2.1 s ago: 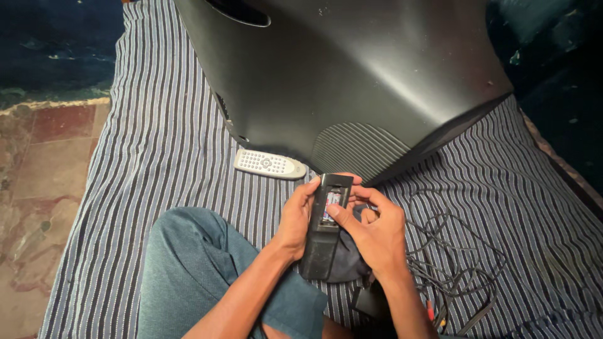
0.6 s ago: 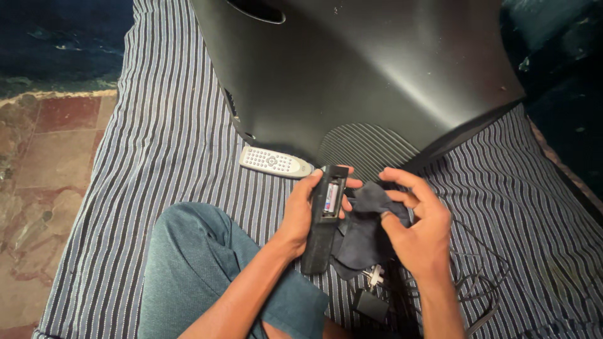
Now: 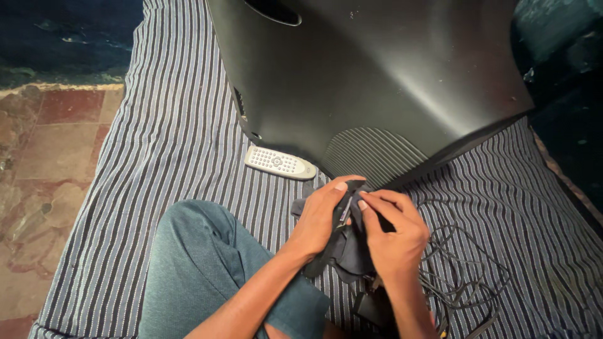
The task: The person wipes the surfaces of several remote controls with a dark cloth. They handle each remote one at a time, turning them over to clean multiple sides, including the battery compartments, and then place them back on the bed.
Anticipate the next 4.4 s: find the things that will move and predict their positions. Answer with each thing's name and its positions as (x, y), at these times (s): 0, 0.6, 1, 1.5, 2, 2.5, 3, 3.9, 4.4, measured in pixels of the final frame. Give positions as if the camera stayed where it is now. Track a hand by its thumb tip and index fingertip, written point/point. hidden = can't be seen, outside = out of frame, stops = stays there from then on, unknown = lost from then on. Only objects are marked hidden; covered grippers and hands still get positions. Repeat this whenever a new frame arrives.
black remote control: (335, 229) (337, 232) (330, 220) (330, 213) (321, 208) (323, 214) (317, 211) (321, 214) (332, 223)
left hand: (340, 187)/(361, 183) (338, 189)/(360, 185) (324, 181)/(346, 170) (321, 180)/(344, 164) (301, 175)/(331, 156) (302, 165)/(341, 157) (299, 163)/(335, 157) (306, 163)/(342, 158) (323, 173)/(360, 174)
right hand: (365, 204)/(368, 192) (363, 207)/(364, 200) (345, 216)/(345, 209) (346, 215)/(342, 207) (337, 228)/(331, 221) (379, 199)/(383, 192) (364, 236)/(374, 226) (359, 213)/(363, 203) (343, 215)/(373, 201)

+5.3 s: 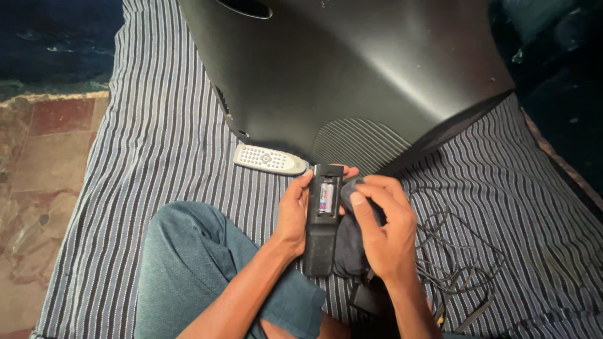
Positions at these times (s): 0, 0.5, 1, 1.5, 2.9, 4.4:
black remote control: (323, 220) (331, 228) (327, 230) (329, 230) (314, 219) (309, 209)
dark cloth: (351, 235) (351, 242) (343, 243) (346, 242) (340, 251) (341, 248)
left hand: (310, 169)/(347, 169) (326, 185)/(351, 181) (323, 187)/(351, 182) (323, 186)/(350, 183) (300, 176)/(331, 169) (290, 171)/(317, 158)
right hand: (354, 196)/(359, 188) (355, 195)/(360, 184) (348, 195)/(354, 189) (353, 195)/(358, 187) (319, 222)/(317, 209) (326, 212)/(325, 203)

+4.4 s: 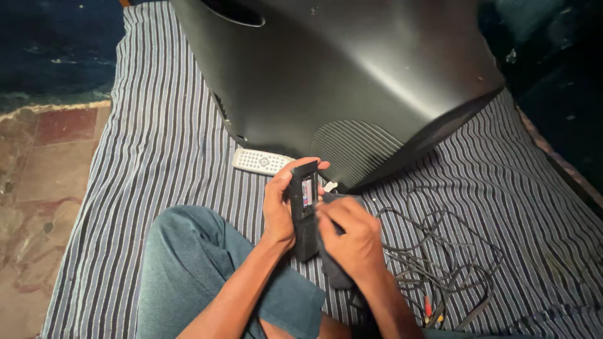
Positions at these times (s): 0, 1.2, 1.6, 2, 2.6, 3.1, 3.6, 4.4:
black remote control: (305, 211) (318, 224) (327, 237) (325, 237) (287, 208) (297, 217) (290, 217) (290, 217)
dark cloth: (336, 249) (340, 249) (341, 245) (334, 246) (338, 248) (340, 254) (344, 246) (353, 233)
black battery cover: hidden hidden hidden hidden (334, 225) (335, 220) (344, 193) (332, 195)
left hand: (286, 174)/(313, 161) (307, 178)/(332, 178) (324, 193)/(341, 189) (318, 193)/(342, 190) (270, 166)/(288, 166) (295, 174)/(310, 175) (338, 201)/(344, 184) (325, 181)/(340, 182)
right hand: (322, 213)/(320, 205) (334, 205)/(335, 197) (346, 199)/(354, 196) (338, 202)/(344, 197) (348, 203)/(354, 202) (333, 234)/(341, 206) (335, 210)/(361, 179) (375, 192)/(385, 174)

